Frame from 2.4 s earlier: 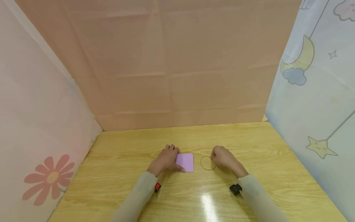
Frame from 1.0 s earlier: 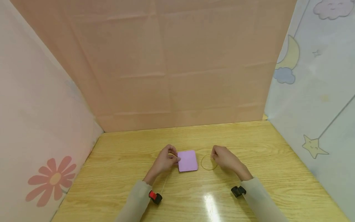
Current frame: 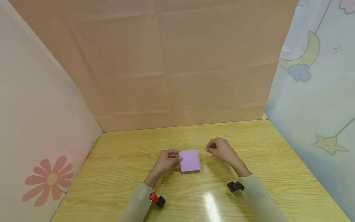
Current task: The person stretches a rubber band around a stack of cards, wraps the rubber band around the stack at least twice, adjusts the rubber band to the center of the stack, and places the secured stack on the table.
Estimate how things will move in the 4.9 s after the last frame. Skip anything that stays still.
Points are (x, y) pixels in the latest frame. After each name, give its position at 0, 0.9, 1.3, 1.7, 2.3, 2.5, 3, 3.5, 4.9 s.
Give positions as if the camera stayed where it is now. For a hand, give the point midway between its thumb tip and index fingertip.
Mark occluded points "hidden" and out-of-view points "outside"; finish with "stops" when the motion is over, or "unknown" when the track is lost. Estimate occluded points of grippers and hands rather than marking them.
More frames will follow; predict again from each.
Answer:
stack of pink square cards: (190, 160) (192, 159) (189, 155) (187, 151) (185, 149) (185, 149) (188, 146) (185, 142) (186, 135)
yellow rubber band: (206, 156) (201, 150) (198, 151) (193, 148) (192, 147) (193, 147) (195, 147) (193, 147) (193, 138)
left hand: (184, 158) (186, 158) (183, 154) (181, 151) (180, 149) (180, 149) (183, 146) (179, 142) (181, 137)
right hand: (210, 151) (203, 148) (202, 151) (199, 154) (198, 156) (198, 157) (201, 161) (201, 171) (195, 147)

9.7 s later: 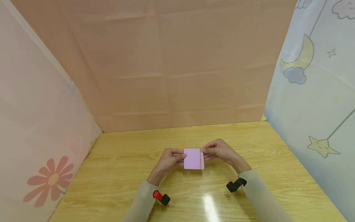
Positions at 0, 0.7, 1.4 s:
stack of pink square cards: (194, 158) (192, 161) (191, 166)
yellow rubber band: (200, 158) (199, 161) (197, 167)
right hand: (205, 152) (202, 154) (198, 160)

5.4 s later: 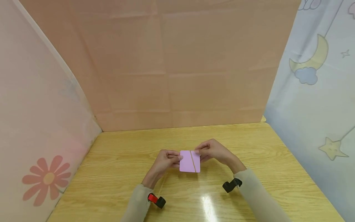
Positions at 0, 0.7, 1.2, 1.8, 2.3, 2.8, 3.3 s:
stack of pink square cards: (190, 161) (190, 159) (192, 159) (197, 152) (199, 151) stops
yellow rubber band: (193, 161) (193, 159) (195, 159) (200, 152) (203, 151) stops
left hand: (185, 159) (185, 158) (186, 157) (202, 165) (210, 163) stops
right hand: (198, 154) (201, 153) (202, 155) (208, 149) (211, 148) stops

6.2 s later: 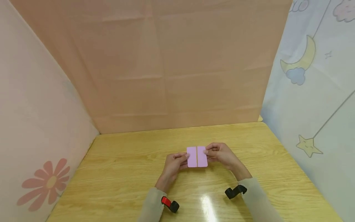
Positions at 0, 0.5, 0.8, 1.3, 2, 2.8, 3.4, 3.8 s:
stack of pink square cards: (197, 157) (194, 161) (194, 161) (193, 161) (193, 161) (194, 162) (191, 160) (189, 160)
yellow rubber band: (197, 157) (194, 161) (194, 161) (193, 161) (193, 161) (193, 162) (191, 160) (189, 160)
left hand: (193, 156) (190, 160) (189, 160) (188, 160) (188, 160) (189, 161) (187, 160) (185, 160)
right hand: (207, 154) (202, 155) (200, 154) (198, 153) (196, 152) (194, 153) (197, 152) (200, 155)

